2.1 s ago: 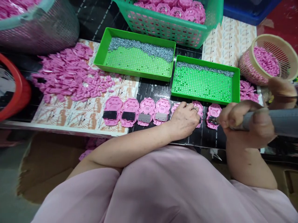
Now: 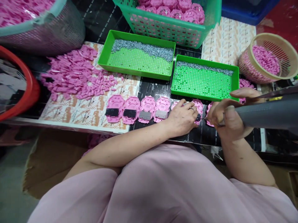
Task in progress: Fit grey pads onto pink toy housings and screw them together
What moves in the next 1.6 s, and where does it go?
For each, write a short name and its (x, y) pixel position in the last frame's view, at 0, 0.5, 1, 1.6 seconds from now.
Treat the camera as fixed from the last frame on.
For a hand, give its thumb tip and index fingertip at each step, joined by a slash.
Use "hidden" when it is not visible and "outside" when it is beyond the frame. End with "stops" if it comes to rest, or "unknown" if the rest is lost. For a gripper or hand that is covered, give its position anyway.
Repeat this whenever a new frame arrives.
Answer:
grey electric screwdriver: hidden (280, 63) (274, 80) (267, 108)
left hand: (198, 124)/(195, 114) (198, 126)/(199, 111) (196, 114)/(196, 111) (198, 114)/(190, 113)

